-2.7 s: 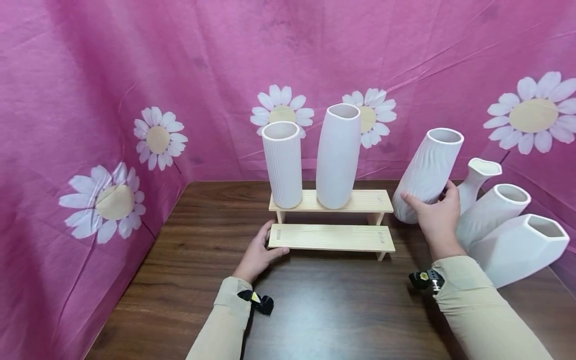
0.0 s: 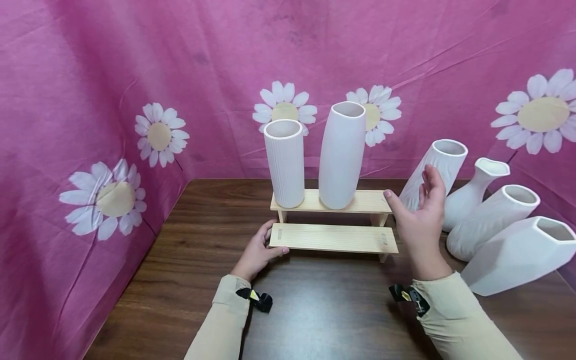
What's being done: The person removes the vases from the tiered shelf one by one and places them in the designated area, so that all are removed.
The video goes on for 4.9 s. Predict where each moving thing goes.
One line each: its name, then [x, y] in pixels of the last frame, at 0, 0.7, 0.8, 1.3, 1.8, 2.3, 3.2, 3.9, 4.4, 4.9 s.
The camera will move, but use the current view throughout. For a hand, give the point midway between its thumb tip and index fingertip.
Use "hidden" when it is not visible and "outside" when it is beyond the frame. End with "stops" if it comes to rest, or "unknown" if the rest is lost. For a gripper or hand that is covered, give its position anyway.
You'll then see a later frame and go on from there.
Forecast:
tall smooth white vase: [342, 156] [342, 156] [342, 156] [343, 156] [359, 156] [393, 164] [441, 189] [441, 203] [439, 208] [441, 213]
right hand: [417, 178] [364, 157] [359, 156] [348, 159] [361, 162] [391, 170] [436, 198] [444, 208] [445, 213] [447, 218]

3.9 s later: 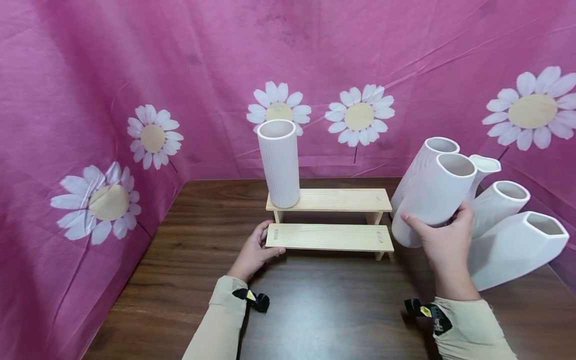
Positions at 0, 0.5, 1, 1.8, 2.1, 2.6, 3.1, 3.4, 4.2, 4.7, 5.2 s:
right hand: [437, 205] [438, 211] [440, 215] [440, 215] [439, 213] [438, 210] [438, 207] [443, 204] [454, 196] [370, 173] [311, 171]

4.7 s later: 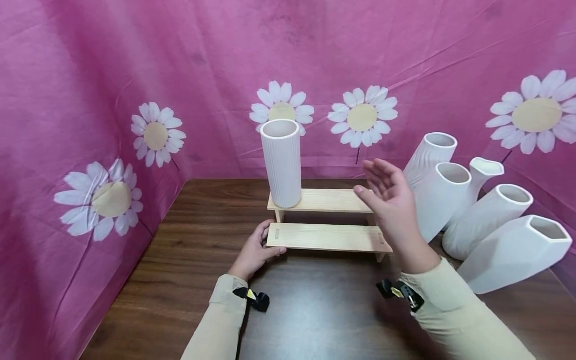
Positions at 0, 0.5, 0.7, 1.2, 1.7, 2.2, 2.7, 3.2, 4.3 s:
white ribbed cylindrical vase: [283, 164] [283, 164] [283, 163] [282, 163] [300, 156] [331, 179] [379, 203] [422, 224] [441, 247]
right hand: [373, 174] [313, 171] [296, 170] [287, 163] [301, 164] [330, 185] [376, 211] [419, 230] [444, 251]

